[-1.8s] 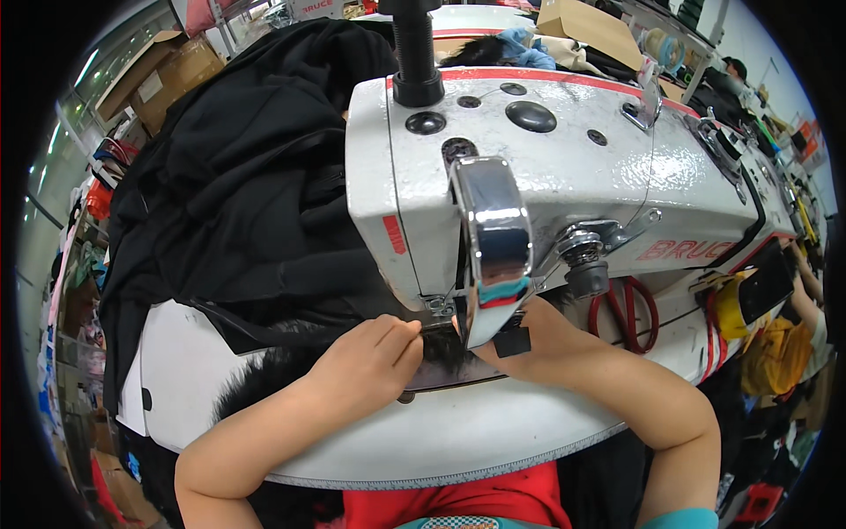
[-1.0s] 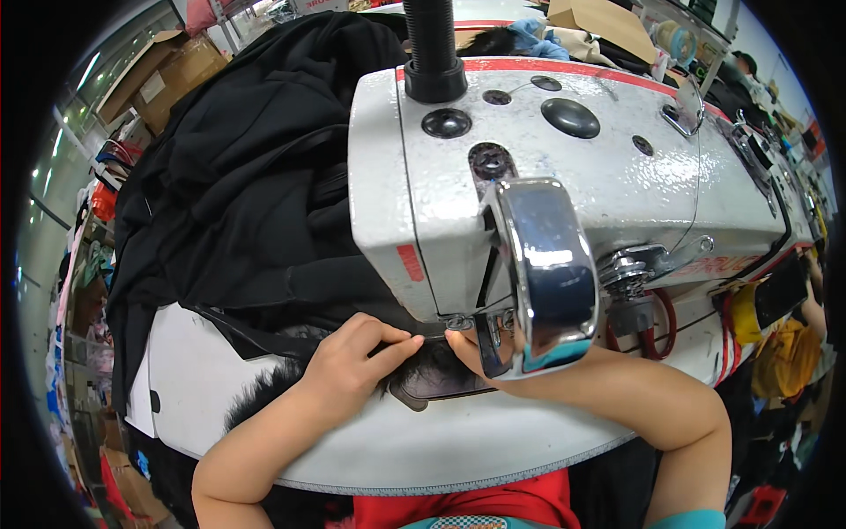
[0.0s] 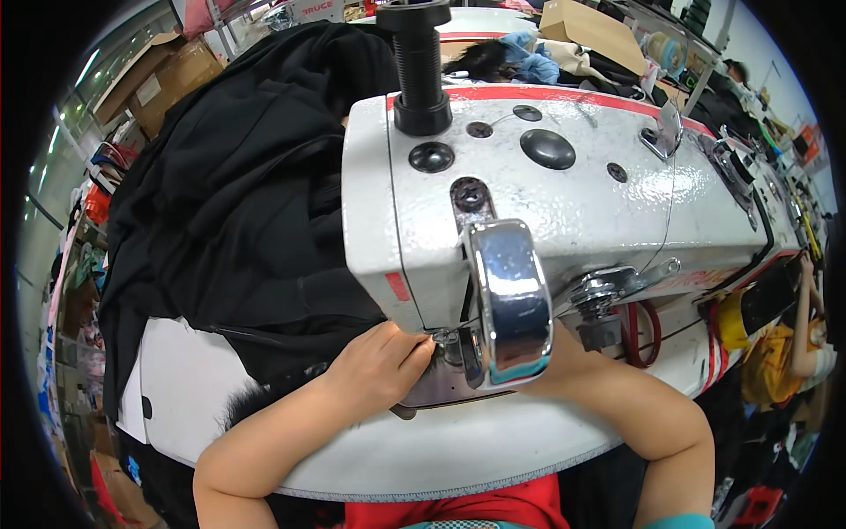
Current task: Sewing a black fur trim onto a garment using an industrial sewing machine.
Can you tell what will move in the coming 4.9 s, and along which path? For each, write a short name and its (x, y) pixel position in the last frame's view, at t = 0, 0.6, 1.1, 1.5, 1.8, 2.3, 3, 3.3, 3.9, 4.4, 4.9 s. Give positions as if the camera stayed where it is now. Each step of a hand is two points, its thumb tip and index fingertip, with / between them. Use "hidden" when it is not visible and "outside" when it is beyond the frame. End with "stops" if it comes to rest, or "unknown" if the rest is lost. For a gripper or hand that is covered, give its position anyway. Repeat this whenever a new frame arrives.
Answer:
black garment: (245, 212) (246, 210) (247, 214) (255, 218) (261, 225) (256, 211) (253, 204) (244, 213) stops
black fur trim: (262, 398) (256, 397) (252, 399) (250, 399) (249, 400) (252, 401) (250, 397) (251, 401) (262, 404) (263, 406) (273, 416)
left hand: (412, 363)/(424, 344) (411, 358)/(419, 342) (415, 350)/(422, 342) (419, 348)/(420, 336) (426, 351)/(419, 340) (419, 360)/(430, 340) (412, 352)/(416, 346) (412, 344)/(411, 343) (396, 353)/(410, 330) (406, 369)/(426, 344) (413, 387)/(433, 346)
right hand: (493, 366)/(496, 361) (487, 359)/(485, 351) (492, 355)/(492, 352) (478, 355)/(469, 348) (463, 348)/(466, 343) (465, 350)/(469, 346) (478, 356)/(460, 350) (471, 343)/(462, 338) (503, 344)/(499, 339) (496, 358)/(496, 351) (493, 369)/(488, 361)

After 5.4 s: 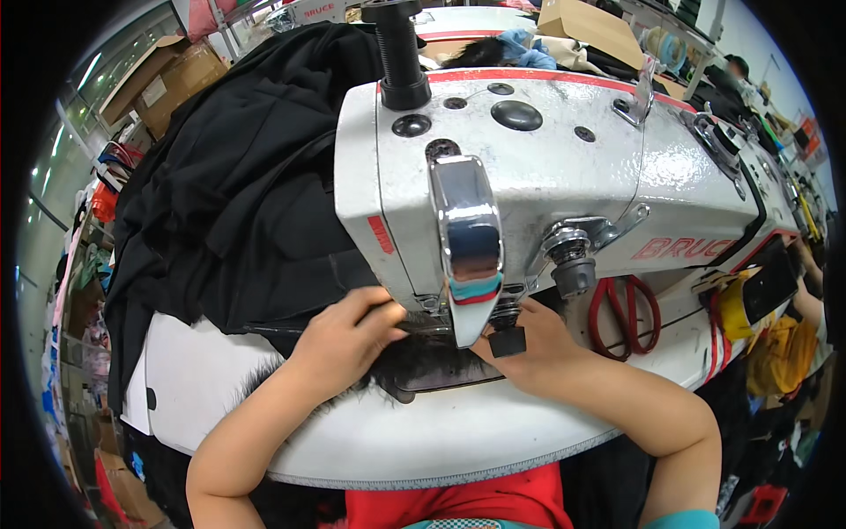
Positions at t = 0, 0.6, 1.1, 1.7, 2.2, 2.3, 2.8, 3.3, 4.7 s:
left hand: (393, 336)/(398, 306) (391, 309)/(409, 286) (413, 355)/(423, 337) (410, 363)/(428, 336) (416, 370)/(432, 346) (417, 366)/(432, 342) (411, 369)/(427, 343) (413, 347)/(428, 322) (412, 334)/(414, 325)
right hand: (488, 356)/(487, 352) (485, 350)/(482, 339) (482, 353)/(475, 342) (487, 348)/(486, 343) (491, 368)/(484, 358) (490, 369)/(485, 359) (502, 359)/(481, 341) (488, 357)/(491, 345) (485, 338)/(488, 340)

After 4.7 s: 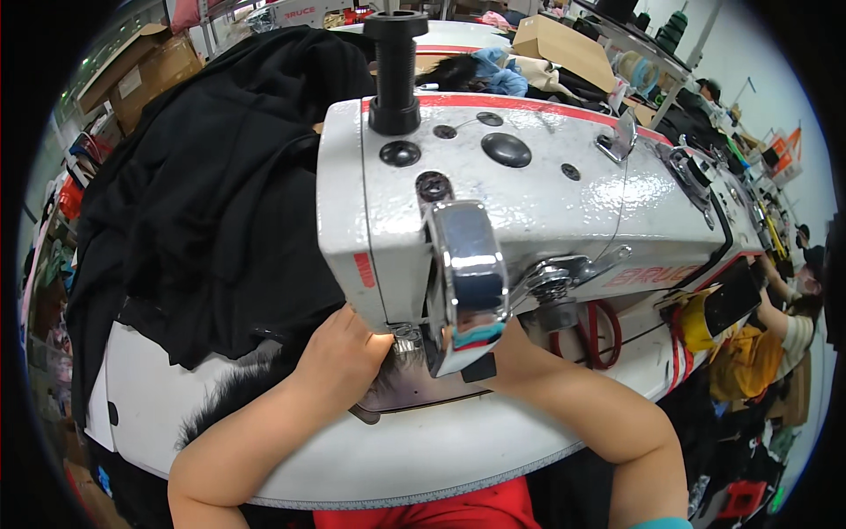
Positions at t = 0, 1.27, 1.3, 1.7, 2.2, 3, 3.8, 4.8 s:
black fur trim: (243, 391) (247, 396) (246, 396) (245, 391) (239, 388) (238, 388) (255, 401) (242, 409)
left hand: (375, 353)/(376, 344) (370, 386)/(386, 363) (370, 385)/(386, 361) (373, 362)/(385, 345) (378, 362)/(384, 347) (377, 355)/(372, 354) (382, 394)/(398, 373) (364, 393)/(377, 367)
right hand: (447, 357)/(450, 359) (472, 378)/(464, 368) (471, 376)/(463, 366) (469, 354)/(479, 349) (477, 357)/(474, 347) (458, 343)/(459, 335) (487, 385)/(469, 366) (452, 388)/(440, 374)

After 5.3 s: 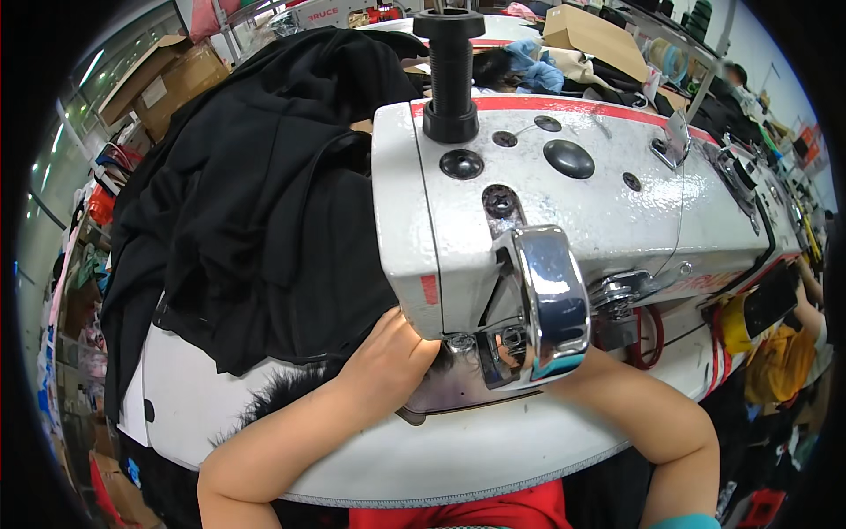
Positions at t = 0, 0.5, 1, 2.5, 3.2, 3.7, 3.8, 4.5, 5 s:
left hand: (420, 364)/(433, 344) (422, 356)/(425, 343) (418, 364)/(428, 352) (422, 376)/(446, 350) (411, 381)/(433, 353) (412, 368)/(417, 331) (416, 372)/(424, 335) (422, 367)/(433, 352) (424, 359)/(427, 353)
right hand: (508, 359)/(518, 350) (512, 347)/(515, 340) (511, 352)/(515, 346) (501, 373)/(489, 364) (497, 358)/(497, 356) (493, 375)/(493, 367) (495, 376)/(494, 368) (501, 355)/(505, 342) (514, 342)/(505, 323)

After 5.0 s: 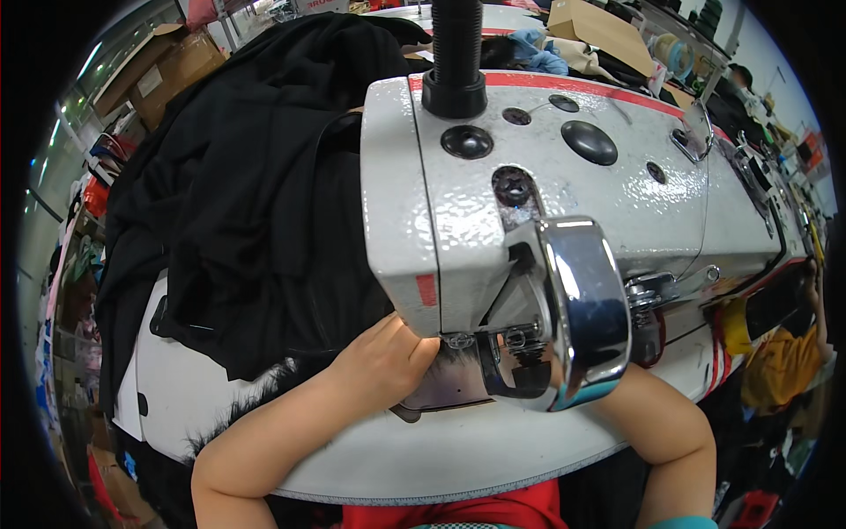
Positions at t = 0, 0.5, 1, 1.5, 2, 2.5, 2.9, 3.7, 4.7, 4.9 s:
black garment: (251, 198) (242, 200) (253, 202) (253, 198) (246, 201) (236, 205) (245, 216) (260, 210) (257, 204) (252, 201)
black fur trim: (274, 386) (275, 389) (276, 389) (272, 386) (269, 388) (269, 390) (265, 407) (242, 415) stops
left hand: (420, 353)/(423, 347) (413, 355)/(416, 354) (419, 353)/(432, 336) (422, 353)/(432, 338) (418, 347)/(417, 343) (409, 347)/(417, 336) (411, 359)/(431, 337) (418, 364)/(441, 336) (417, 360)/(428, 345) (419, 358)/(433, 343)
right hand: (513, 337)/(504, 316) (506, 338)/(504, 325) (499, 352)/(501, 354) (483, 358)/(479, 352) (479, 346)/(470, 335) (476, 349)/(468, 345) (524, 353)/(525, 342) (509, 353)/(516, 352) (515, 342)/(520, 334) (510, 348)/(517, 341)

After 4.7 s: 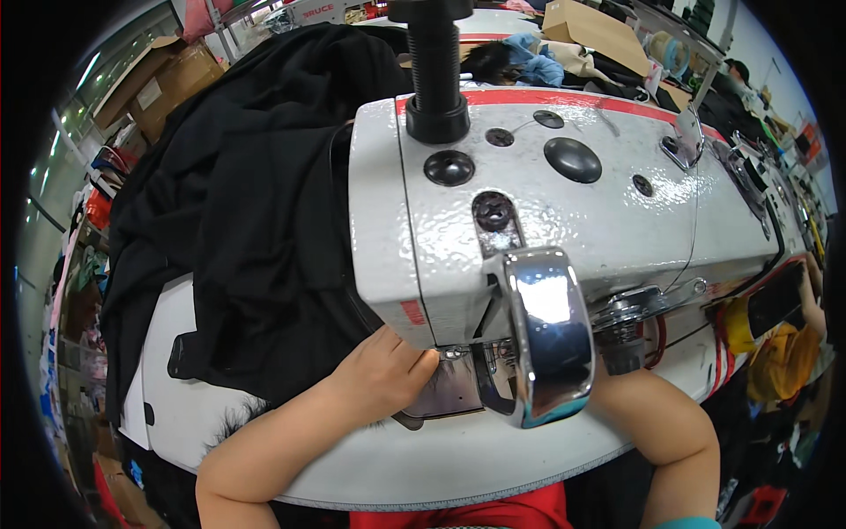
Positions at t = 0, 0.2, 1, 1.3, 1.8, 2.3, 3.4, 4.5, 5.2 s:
black garment: (258, 218) (253, 215) (243, 221) (246, 221) (249, 219) (250, 228) (231, 159) (244, 179) (247, 221)
black fur trim: (245, 418) (243, 420) (242, 422) (240, 420) (244, 424) (248, 437) (312, 320) (316, 333) (272, 360)
left hand: (419, 369)/(429, 354) (420, 366)/(433, 351) (419, 370)/(429, 352) (416, 362)/(421, 349) (409, 356)/(417, 342) (434, 378)/(443, 361) (336, 230)/(346, 200) (155, 240)/(159, 204) (366, 360)/(389, 329)
right hand: (515, 349)/(521, 340) (510, 354)/(518, 347) (507, 355)/(513, 351) (504, 353)/(509, 347) (507, 346)/(503, 340) (498, 372)/(473, 352) (540, 387)/(525, 367) (532, 349)/(526, 326) (491, 346)/(491, 346)

